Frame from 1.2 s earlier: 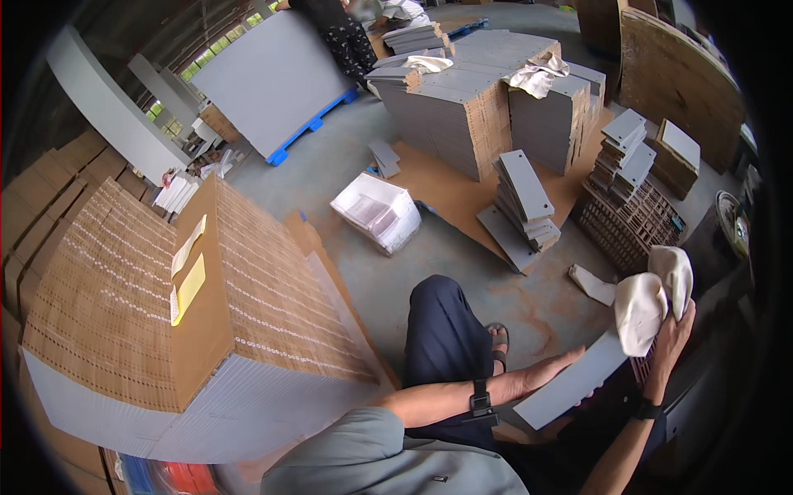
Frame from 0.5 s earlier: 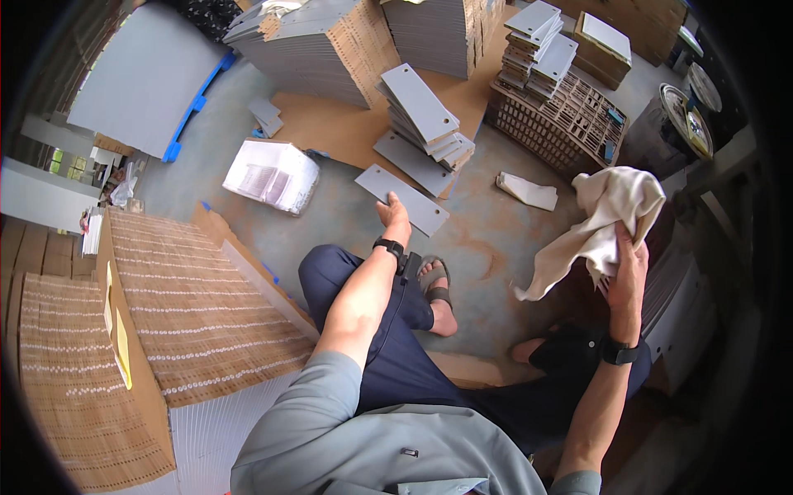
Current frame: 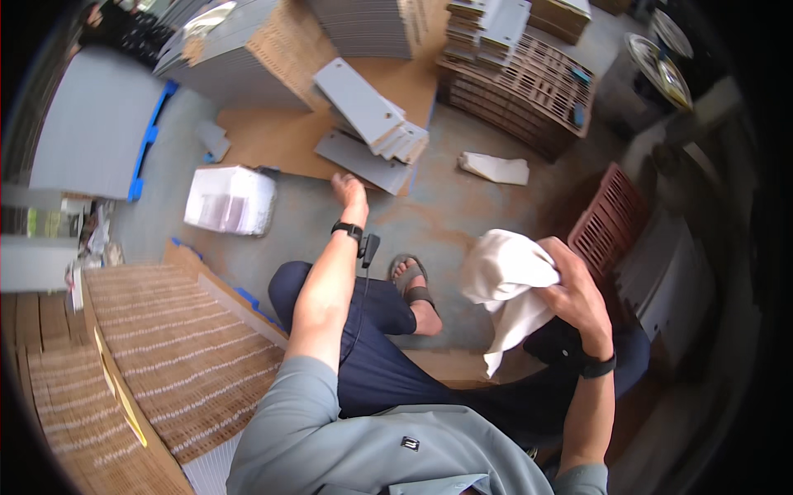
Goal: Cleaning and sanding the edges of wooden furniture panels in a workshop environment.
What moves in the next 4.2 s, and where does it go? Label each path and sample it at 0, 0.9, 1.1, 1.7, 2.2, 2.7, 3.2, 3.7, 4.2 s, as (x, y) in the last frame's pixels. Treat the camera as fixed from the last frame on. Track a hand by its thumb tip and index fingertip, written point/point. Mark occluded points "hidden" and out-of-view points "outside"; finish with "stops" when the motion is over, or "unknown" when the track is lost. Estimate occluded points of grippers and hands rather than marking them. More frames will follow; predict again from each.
white cloth rag: (511, 282) (589, 345) (602, 348) (632, 278) (631, 204) (619, 192) (583, 225) (574, 212) (523, 202)
gray wooden panel with two holes: hidden (666, 280) (664, 277) (660, 247) (555, 264) (525, 212) (599, 174) (572, 168) (541, 211)
left hand: (364, 175)/(358, 175) (655, 314)/(651, 262) (649, 302)/(647, 256) (616, 266)/(619, 240) (504, 293)/(507, 268) (472, 259)/(475, 229) (538, 251)/(541, 223) (571, 206)/(524, 145) (536, 204)/(568, 203)
right hand: (544, 281)/(542, 259) (607, 353)/(604, 311) (618, 352)/(620, 310) (627, 306)/(656, 277) (646, 201)/(639, 197) (649, 177)/(630, 168) (602, 207)/(581, 196) (606, 195)/(576, 187) (560, 218)/(565, 176)

